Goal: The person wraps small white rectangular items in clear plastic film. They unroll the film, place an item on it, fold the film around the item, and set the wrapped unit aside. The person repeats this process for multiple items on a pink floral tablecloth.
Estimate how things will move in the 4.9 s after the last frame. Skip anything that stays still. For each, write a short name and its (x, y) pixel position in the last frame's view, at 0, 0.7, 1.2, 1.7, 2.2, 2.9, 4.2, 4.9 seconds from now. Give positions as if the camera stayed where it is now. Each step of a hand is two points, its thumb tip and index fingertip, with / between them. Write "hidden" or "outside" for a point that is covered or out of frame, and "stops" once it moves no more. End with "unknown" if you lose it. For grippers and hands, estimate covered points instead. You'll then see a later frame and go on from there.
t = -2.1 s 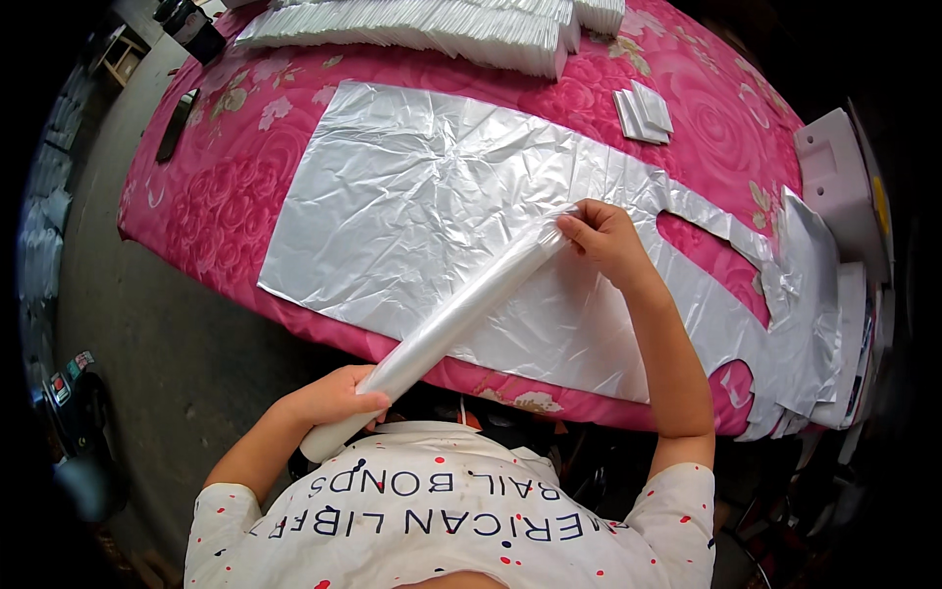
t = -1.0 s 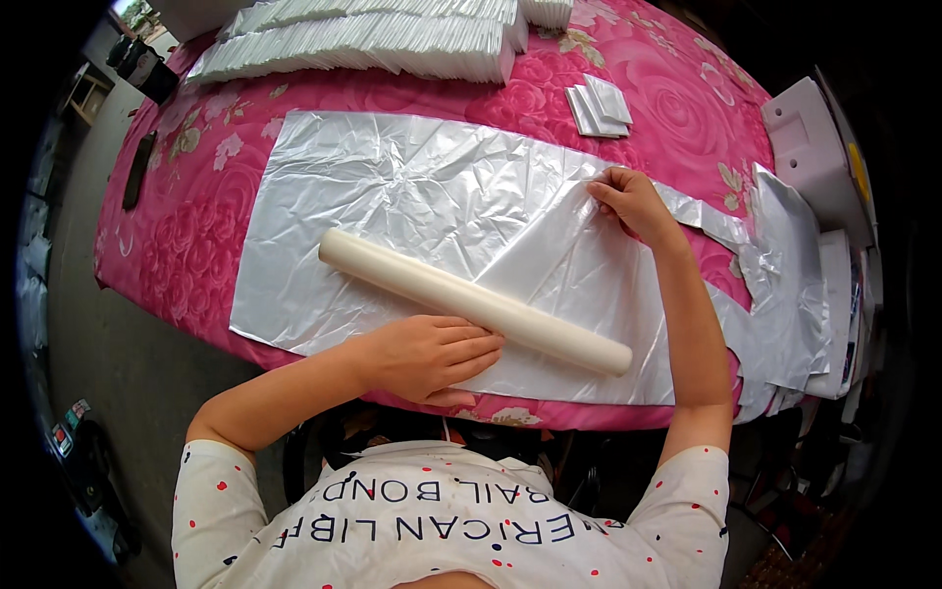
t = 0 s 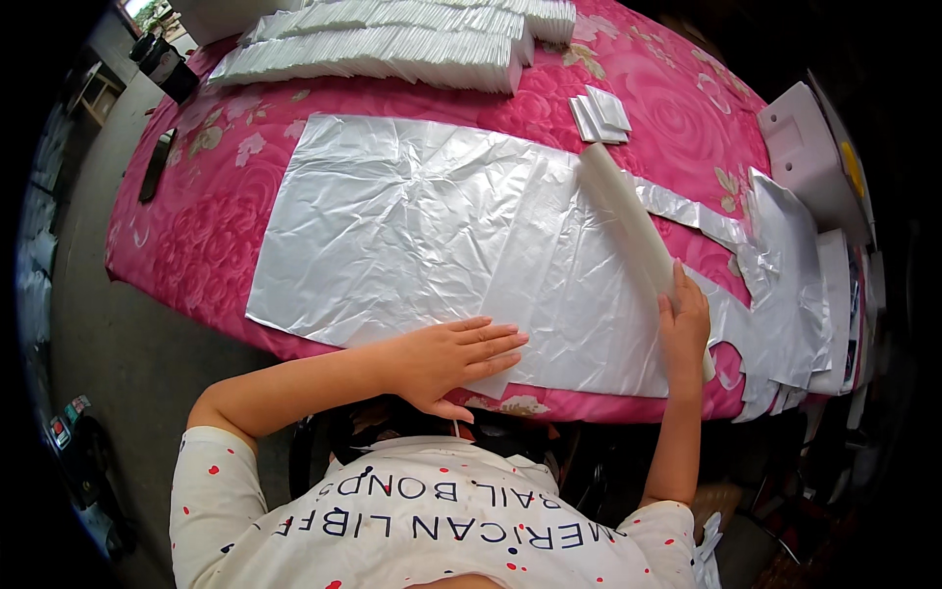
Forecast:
cream plastic tube: (648, 247) (543, 184) stops
translucent white plastic bag: (518, 272) (520, 290) (512, 328) (521, 304) (527, 261) (527, 261) (513, 282) (524, 283)
left hand: (472, 417)/(521, 356) (486, 416)/(530, 399) (473, 421)/(506, 395) (492, 348)/(503, 291) (516, 359)/(515, 287) (493, 327)/(507, 304) (490, 298)/(474, 247) (536, 346)/(519, 257)
right hand: (661, 299)/(675, 260) (582, 210)/(567, 172) (533, 370)/(507, 338) (541, 322)/(537, 310) (539, 291)/(541, 304) (538, 299)/(536, 257) (527, 290)/(535, 310) (528, 291)/(538, 311)

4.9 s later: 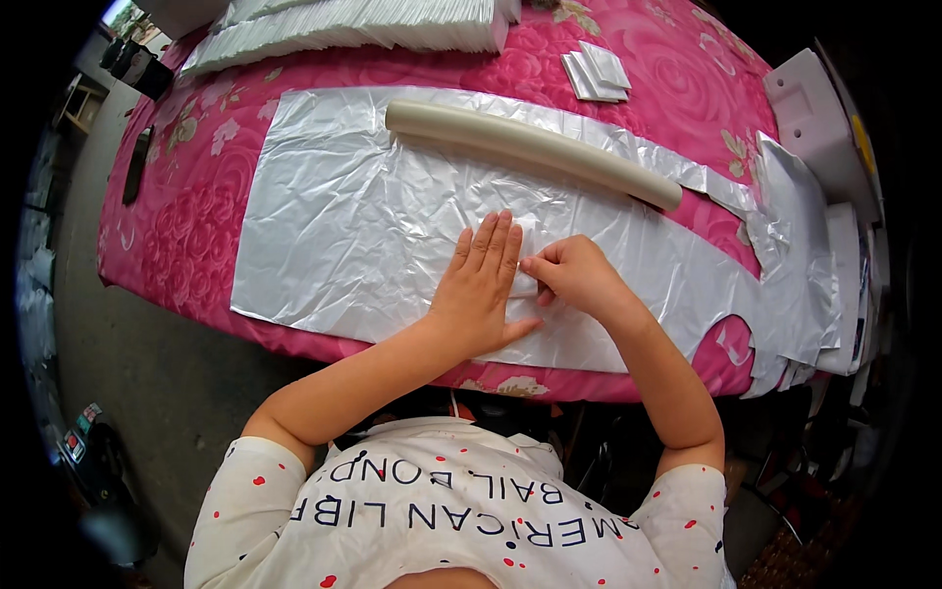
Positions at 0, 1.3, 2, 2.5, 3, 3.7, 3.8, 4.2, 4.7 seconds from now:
cream plastic tube: (539, 144) (539, 144) (539, 144) (543, 206) (583, 272) (600, 287) (607, 289) (606, 283) (581, 282)
translucent white plastic bag: (518, 255) (395, 386) (611, 75) stops
translucent white plastic bag: (439, 218) (439, 218) (439, 218) (439, 218) (439, 218) (561, 254) (556, 253) (490, 247) (484, 238)
left hand: (535, 321)/(512, 227) (390, 394)/(395, 390) (402, 381)/(411, 358) (464, 358)/(482, 322) (564, 358)/(587, 311) (594, 358)/(609, 314) (603, 352)/(612, 309) (391, 246)/(396, 246) (458, 249)/(494, 205)
right hand: (524, 263)/(535, 284) (407, 383)/(410, 371) (626, 77)/(643, 75) (580, 302)/(600, 258) (697, 304)/(714, 277) (702, 326)/(711, 330) (672, 330)/(683, 330) (543, 403)/(560, 387) (546, 410)/(556, 406)

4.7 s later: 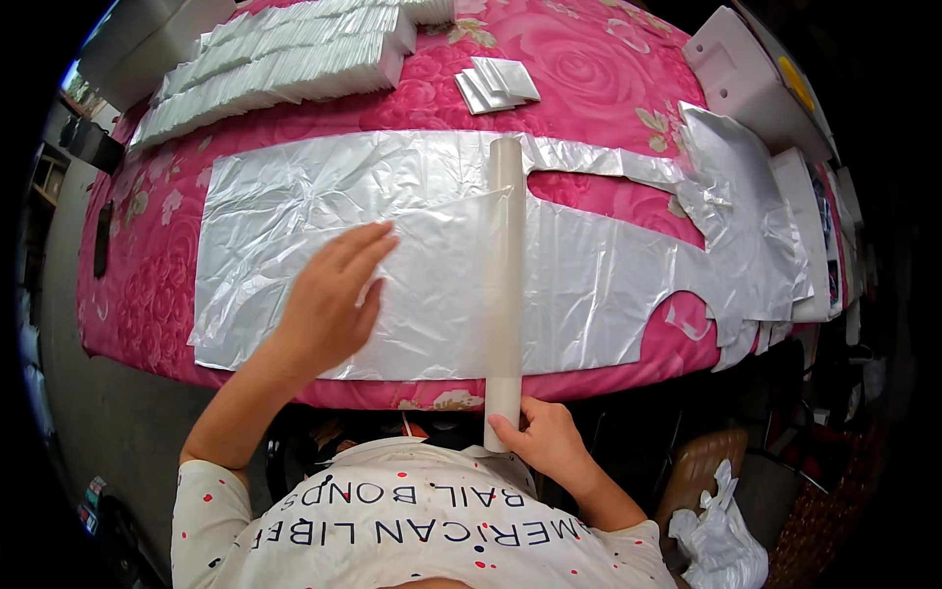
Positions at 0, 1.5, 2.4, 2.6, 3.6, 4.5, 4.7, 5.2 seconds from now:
cream plastic tube: (505, 290) (507, 297) (516, 294) (516, 294) (280, 313) (320, 266) (366, 278) (372, 360)
translucent white plastic bag: (405, 265) (414, 244) (377, 244) (373, 247) (269, 276) (315, 196) (378, 215) (393, 316)
left hand: (369, 281)/(391, 234) (482, 318)/(482, 259) (495, 313)/(489, 253) (487, 316)/(481, 251) (233, 415)/(207, 373) (294, 403)/(315, 337) (343, 369)/(352, 341) (329, 436)/(358, 428)
right hand: (491, 420)/(506, 415) (747, 110)/(723, 79) (504, 308)/(499, 266) (523, 325)/(515, 274) (274, 300)/(245, 265) (257, 197)/(287, 171) (320, 236)/(348, 209) (492, 176)/(489, 172)

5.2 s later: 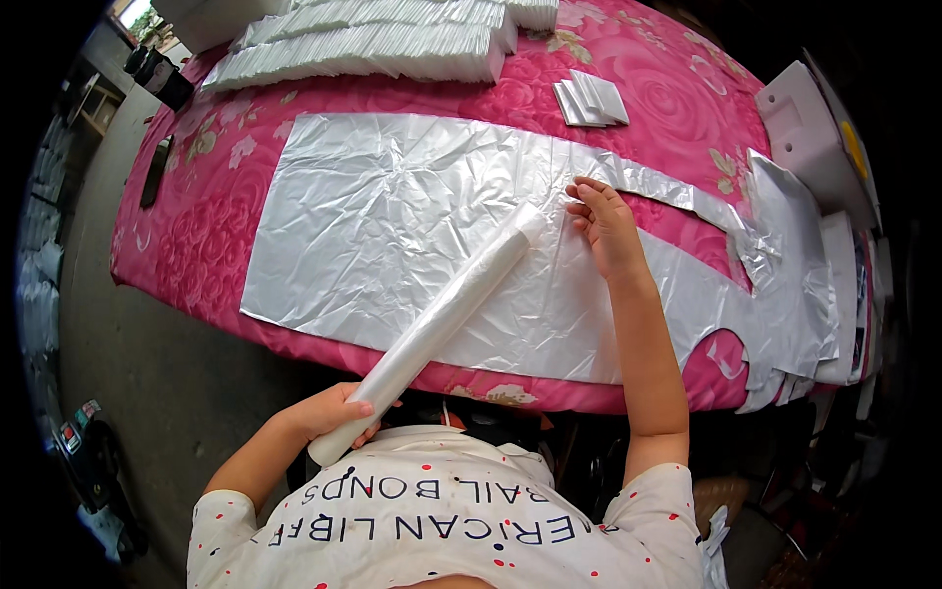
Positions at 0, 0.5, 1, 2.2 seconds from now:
cream plastic tube: (424, 342) (417, 351) (391, 410) (498, 294)
translucent white plastic bag: (456, 302) (452, 310) (597, 245) (509, 245)
left hand: (374, 409)/(398, 406) (371, 415)/(392, 403) (310, 448)/(330, 429) (477, 429)/(501, 367)
right hand: (578, 186)/(573, 182) (530, 222)/(532, 227) (674, 186)/(673, 187) (500, 321)/(493, 272)

